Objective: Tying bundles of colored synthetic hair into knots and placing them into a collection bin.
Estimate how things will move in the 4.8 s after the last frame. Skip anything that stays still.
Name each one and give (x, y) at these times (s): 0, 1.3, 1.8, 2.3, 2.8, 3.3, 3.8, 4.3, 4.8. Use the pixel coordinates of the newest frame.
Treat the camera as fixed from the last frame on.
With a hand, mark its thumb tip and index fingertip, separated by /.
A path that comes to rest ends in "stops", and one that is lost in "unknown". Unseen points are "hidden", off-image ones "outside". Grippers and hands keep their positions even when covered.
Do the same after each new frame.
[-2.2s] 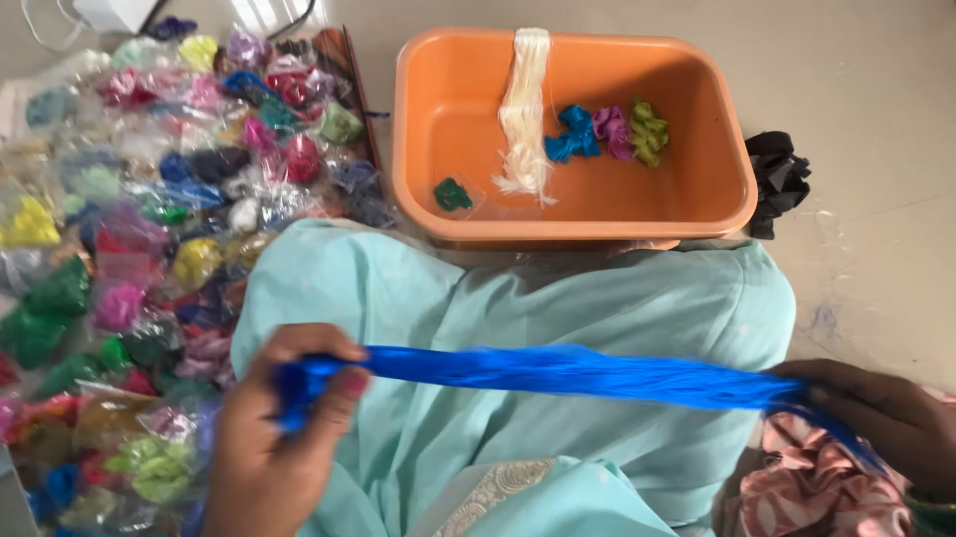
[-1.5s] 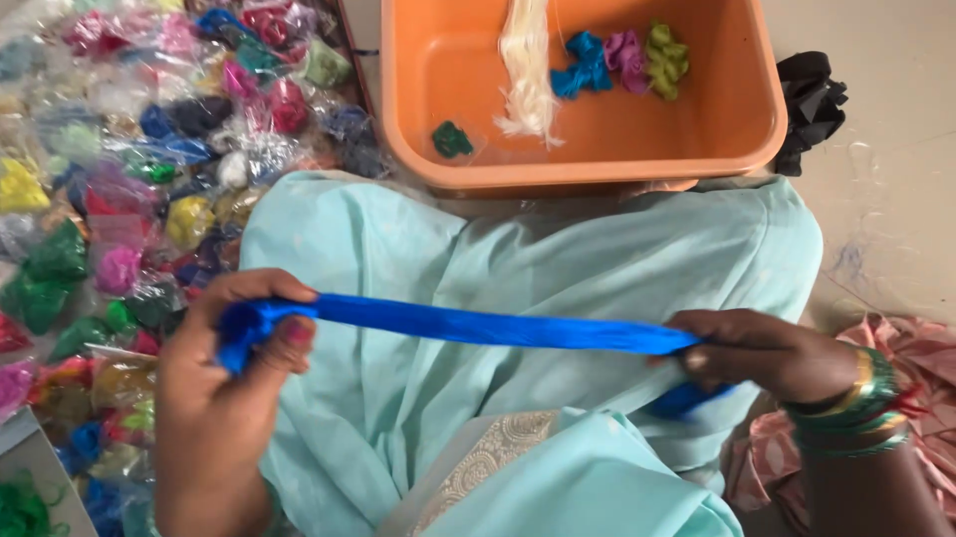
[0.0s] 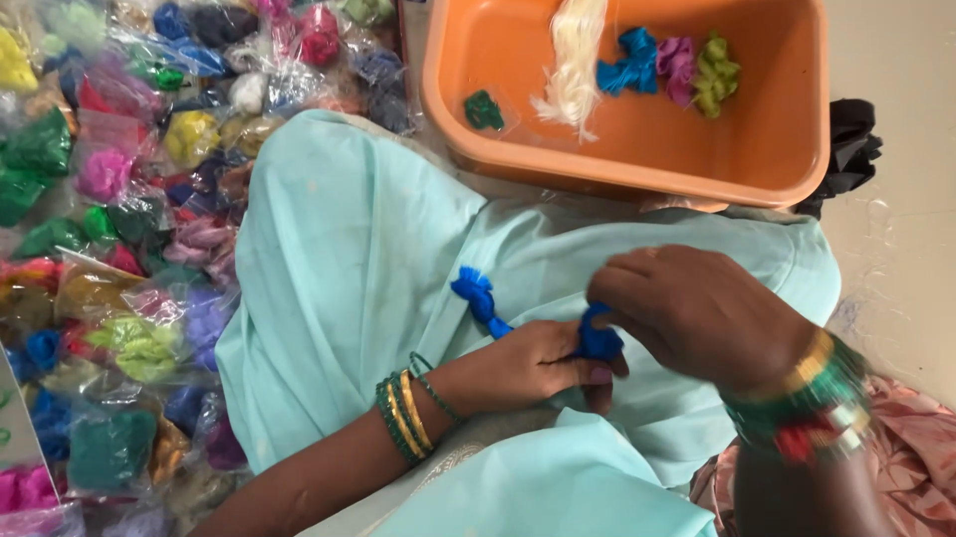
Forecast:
royal blue synthetic hair bundle: (595, 340) (564, 304) (564, 318) (551, 358) (543, 339) (571, 341) (568, 346) (579, 337) (585, 331)
left hand: (606, 373)/(615, 374) (582, 332)/(568, 358) (585, 340)/(558, 376) (568, 370)/(584, 366) (569, 365)/(543, 323) (566, 349)/(561, 336) (564, 329)/(581, 333) (567, 333)/(573, 329) (562, 363)/(559, 315)
right hand: (611, 324)/(609, 305) (604, 349)/(607, 333) (610, 355)/(612, 318) (574, 366)/(542, 329) (577, 385)/(552, 327) (591, 345)/(583, 324) (596, 353)/(600, 326) (602, 348)/(603, 324) (651, 338)/(643, 328)

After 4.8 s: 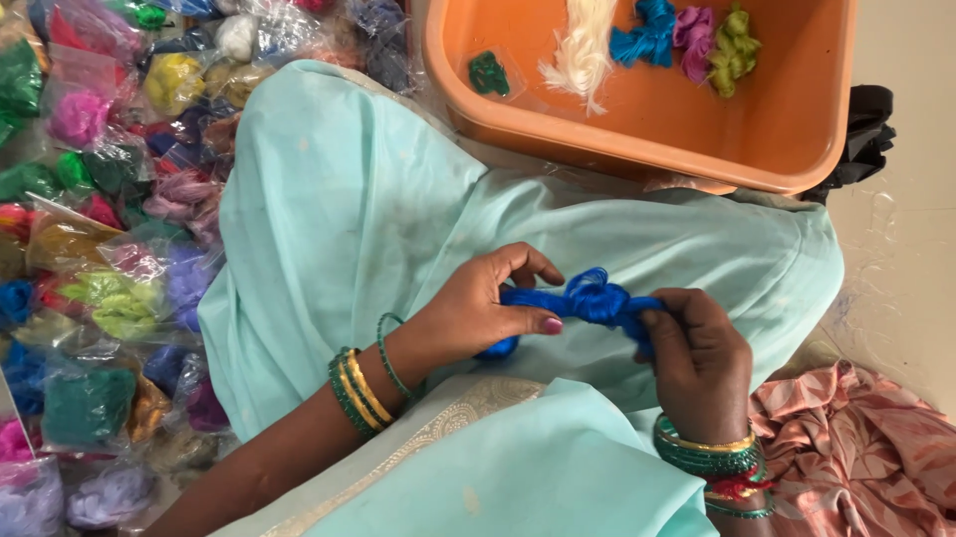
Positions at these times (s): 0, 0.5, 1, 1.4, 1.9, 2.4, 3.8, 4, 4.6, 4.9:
royal blue synthetic hair bundle: (583, 303) (739, 362) (805, 359) (778, 351) (865, 388) (675, 383) (566, 295) (573, 313) (553, 301) (557, 317)
left hand: (556, 332)/(557, 284) (566, 339)/(584, 312) (671, 361)/(690, 302) (677, 316)/(681, 288) (865, 360)/(848, 314) (645, 415)/(755, 308) (584, 318)/(592, 339) (597, 345)/(599, 363) (566, 317)/(565, 324) (558, 348)/(553, 319)
right hand: (649, 315)/(641, 304) (886, 370)/(869, 356) (953, 376)/(937, 358) (899, 422)/(900, 403) (842, 413)/(940, 223) (718, 403)/(695, 375) (639, 320)/(665, 257) (592, 378)/(593, 300) (596, 333)/(589, 267) (581, 340)/(566, 296)

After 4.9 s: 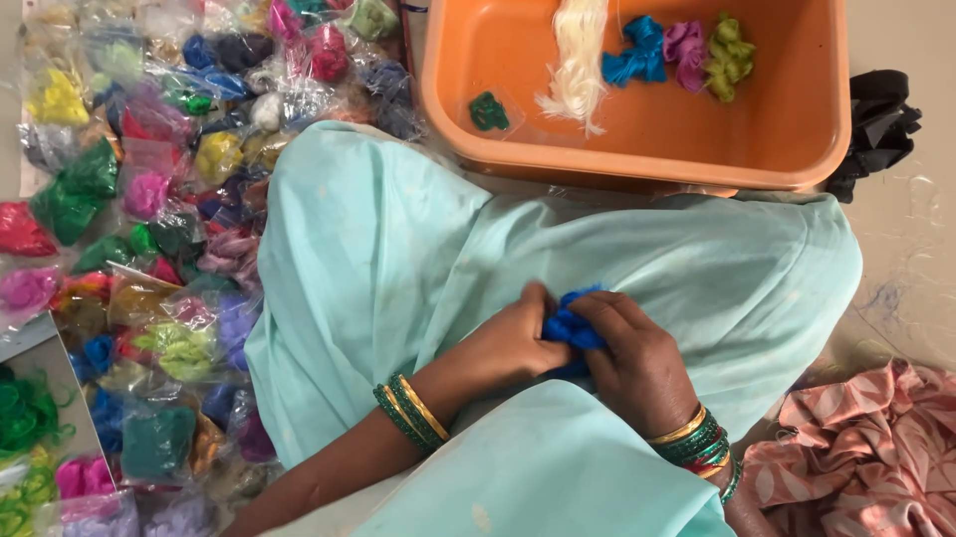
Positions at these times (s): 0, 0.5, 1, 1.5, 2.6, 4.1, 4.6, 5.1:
royal blue synthetic hair bundle: (569, 327) (583, 324) (608, 320) (634, 302) (740, 124) (752, 140) stops
cream synthetic hair bundle: (578, 57) (578, 57) (578, 57) (578, 57) (578, 57) (602, 23) (622, 10) (581, 350)
left hand: (575, 357)/(568, 330) (580, 320)/(580, 313) (589, 305)/(600, 306) (590, 317)/(590, 299) (410, 195)/(370, 164) (417, 194)/(388, 176) (418, 189)/(392, 173) (555, 332)/(624, 325)
right hand: (595, 347)/(572, 306) (605, 342)/(596, 309) (585, 350)/(608, 296) (691, 312)/(684, 284) (739, 163)/(738, 140) outside outside (649, 297)/(606, 270)

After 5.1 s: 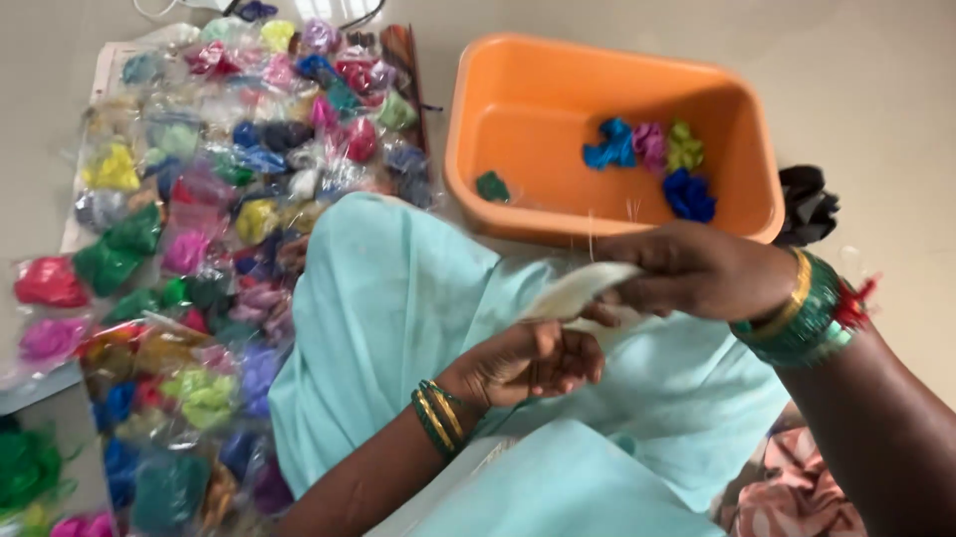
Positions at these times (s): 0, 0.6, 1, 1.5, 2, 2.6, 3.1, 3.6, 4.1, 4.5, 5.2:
cream synthetic hair bundle: (583, 288) (584, 455) (611, 367) (659, 357) (665, 339) (634, 357) (668, 370) (606, 351) (684, 394) (660, 388) (631, 385)
left hand: (549, 334)/(604, 333) (484, 340)/(543, 347) (469, 311)/(487, 289) (553, 358)/(571, 339) (471, 297)/(492, 292) (510, 326)/(542, 322) (571, 392)/(582, 359) (450, 317)/(455, 304) (545, 411)/(563, 419) (521, 386)/(526, 396) (443, 337)/(477, 368)
right hand: (622, 299)/(586, 284) (712, 492)/(666, 445) (795, 414)/(774, 362) (684, 408)/(711, 324) (896, 401)/(865, 356) (682, 408)/(645, 366) (772, 410)/(801, 319) (831, 417)/(808, 384) (606, 434)/(579, 367) (838, 439)/(847, 388) (852, 426)/(830, 384)

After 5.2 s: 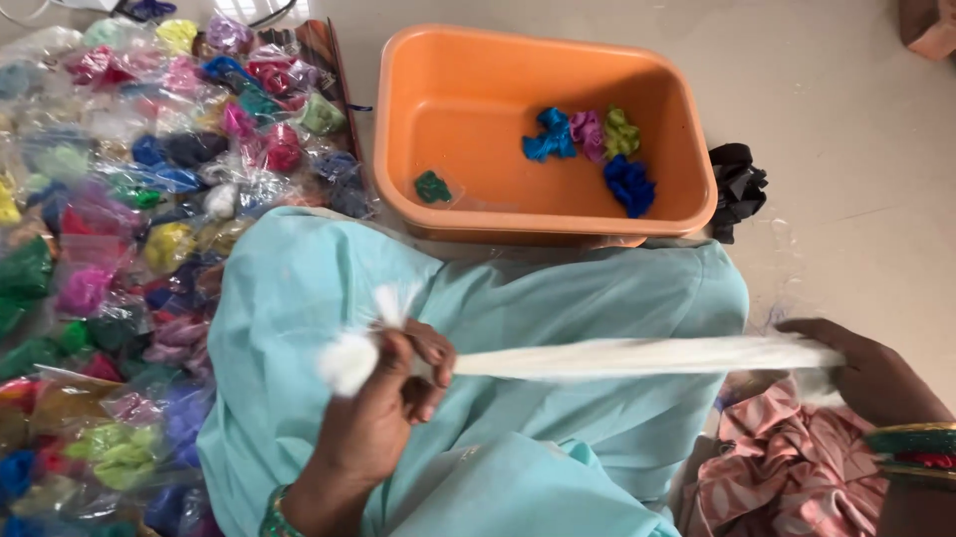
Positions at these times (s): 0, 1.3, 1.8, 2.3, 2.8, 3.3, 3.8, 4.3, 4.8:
cream synthetic hair bundle: (583, 359) (598, 352) (518, 337) (530, 316) (553, 357) (514, 343) (594, 365) (560, 367) (510, 353)
left hand: (384, 333)/(426, 361) (500, 405)/(508, 376) (369, 351)/(370, 315) (400, 353)/(409, 335) (471, 380)/(477, 354) (345, 346)/(343, 322) (486, 417)/(489, 384) (455, 405)/(461, 387) (301, 351)/(297, 332)
right hand: (791, 368)/(770, 331) (543, 389)/(529, 305) (791, 362)/(769, 329) (636, 307)/(606, 281) (701, 356)/(703, 289) (755, 356)/(728, 326) (553, 416)/(524, 341) (739, 358)/(728, 317) (740, 381)/(703, 355)

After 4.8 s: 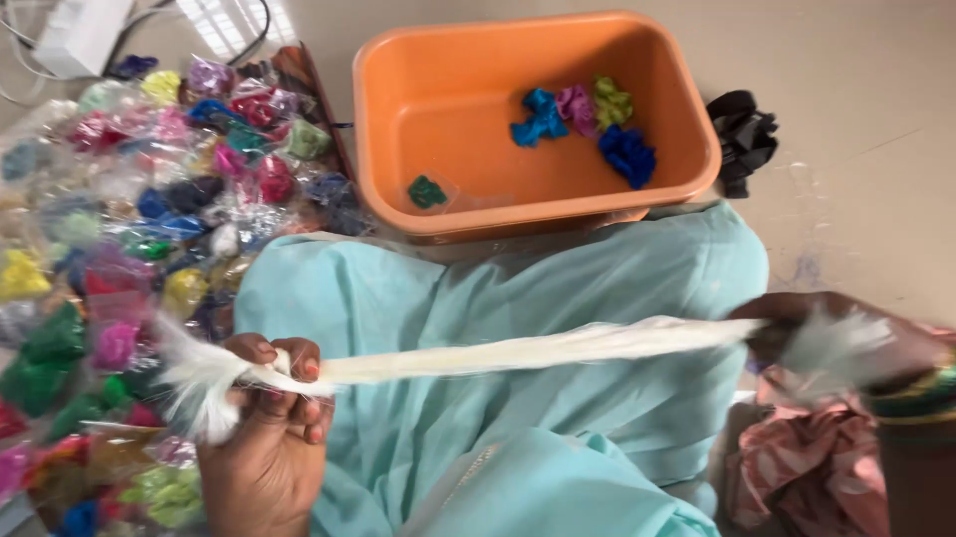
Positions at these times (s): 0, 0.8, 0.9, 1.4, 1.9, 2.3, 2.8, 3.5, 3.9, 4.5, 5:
cream synthetic hair bundle: (508, 354) (465, 353) (447, 367) (453, 335) (467, 360) (569, 358) (416, 393) (403, 383) (405, 386) (389, 387) (397, 383)
left hand: (289, 386)/(285, 367) (240, 364)/(237, 338) (265, 369)/(257, 328) (368, 341)/(359, 308) (283, 363)/(280, 358) (500, 352)/(479, 231) (509, 297)/(529, 315) (480, 313)/(496, 332) (492, 336)/(510, 354) (482, 344)/(496, 363) (501, 354)/(505, 369)
right hand: (764, 348)/(721, 325) (808, 335)/(775, 314) (816, 328)/(788, 304) (513, 388)/(479, 333) (706, 341)/(697, 339) (713, 374)/(654, 337) (584, 413)/(562, 393) (526, 298)/(530, 253) (515, 360)/(507, 353) (515, 361)/(506, 359) (532, 349)/(523, 326)

